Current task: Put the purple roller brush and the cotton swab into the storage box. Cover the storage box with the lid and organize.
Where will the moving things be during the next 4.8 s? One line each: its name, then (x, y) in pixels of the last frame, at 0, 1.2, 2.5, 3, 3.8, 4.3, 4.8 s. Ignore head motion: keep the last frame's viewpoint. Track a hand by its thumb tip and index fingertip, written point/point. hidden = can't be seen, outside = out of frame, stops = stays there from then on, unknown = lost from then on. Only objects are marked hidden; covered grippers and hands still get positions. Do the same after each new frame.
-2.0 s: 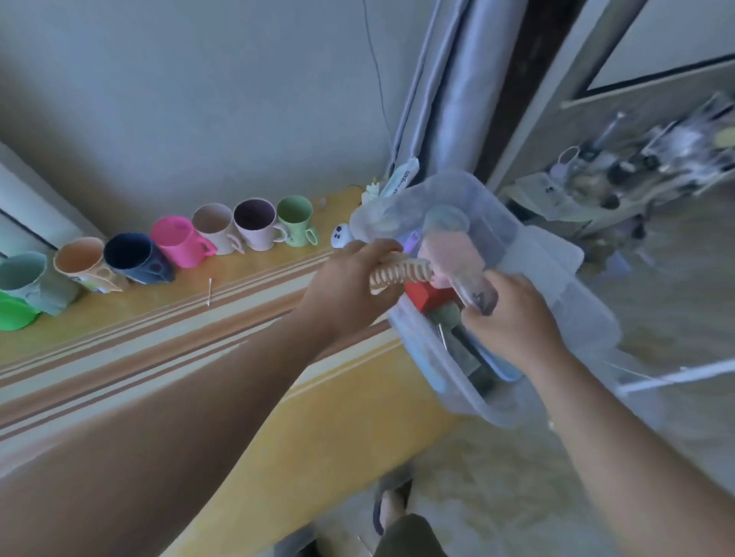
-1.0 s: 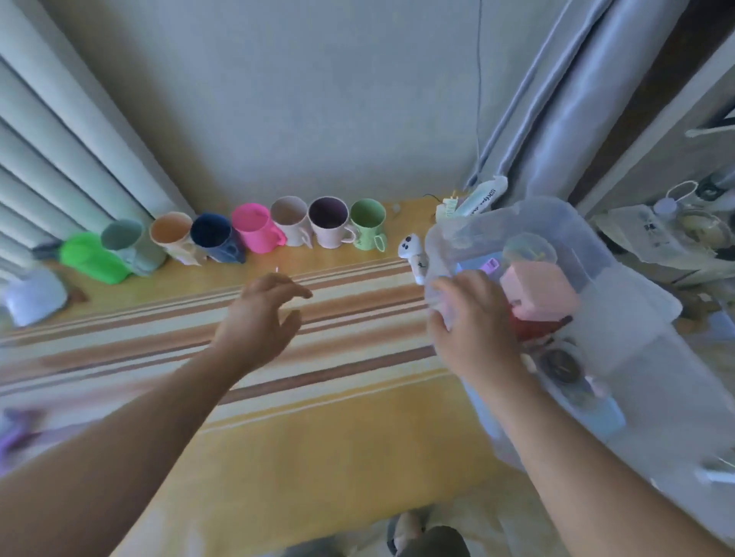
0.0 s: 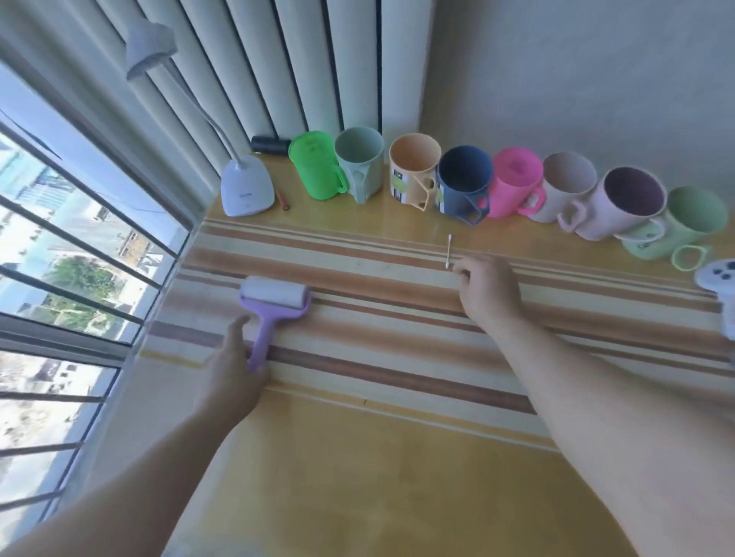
purple lint roller: (271, 310) outside outside outside outside outside hidden
cotton swab: (449, 251) outside outside hidden hidden hidden hidden
left hand: (263, 371)/(247, 321) outside outside outside outside outside outside
right hand: (476, 284)/(458, 276) outside outside outside outside outside outside

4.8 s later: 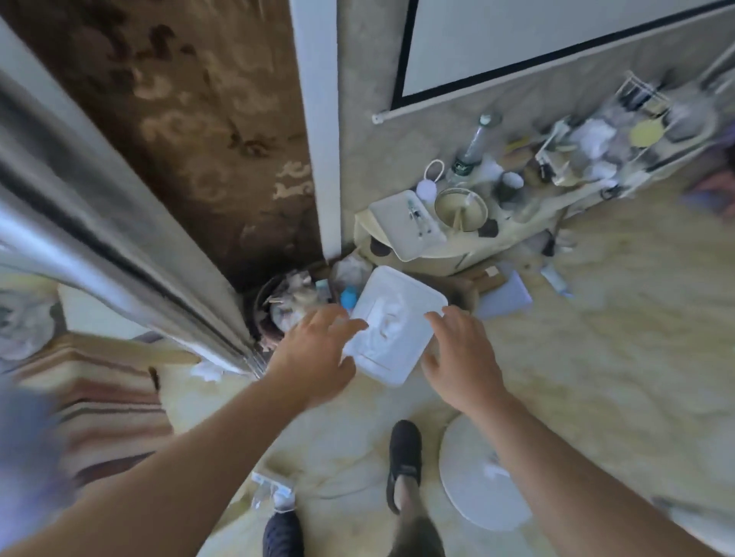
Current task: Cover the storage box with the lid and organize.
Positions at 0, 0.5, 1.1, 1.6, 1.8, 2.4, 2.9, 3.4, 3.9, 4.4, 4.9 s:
white box lid with handle: (390, 325) (390, 325) (387, 335) (399, 333) (402, 344) outside outside outside outside outside outside
left hand: (348, 363)/(362, 327) (389, 322)/(390, 298) (380, 322)/(367, 290) (363, 348)/(380, 339) (373, 361)/(371, 350) outside outside outside outside outside outside
right hand: (429, 359)/(429, 321) (439, 306)/(441, 286) (411, 332)/(425, 327) (468, 334)/(467, 351) (468, 347)/(474, 341) outside outside outside outside outside outside

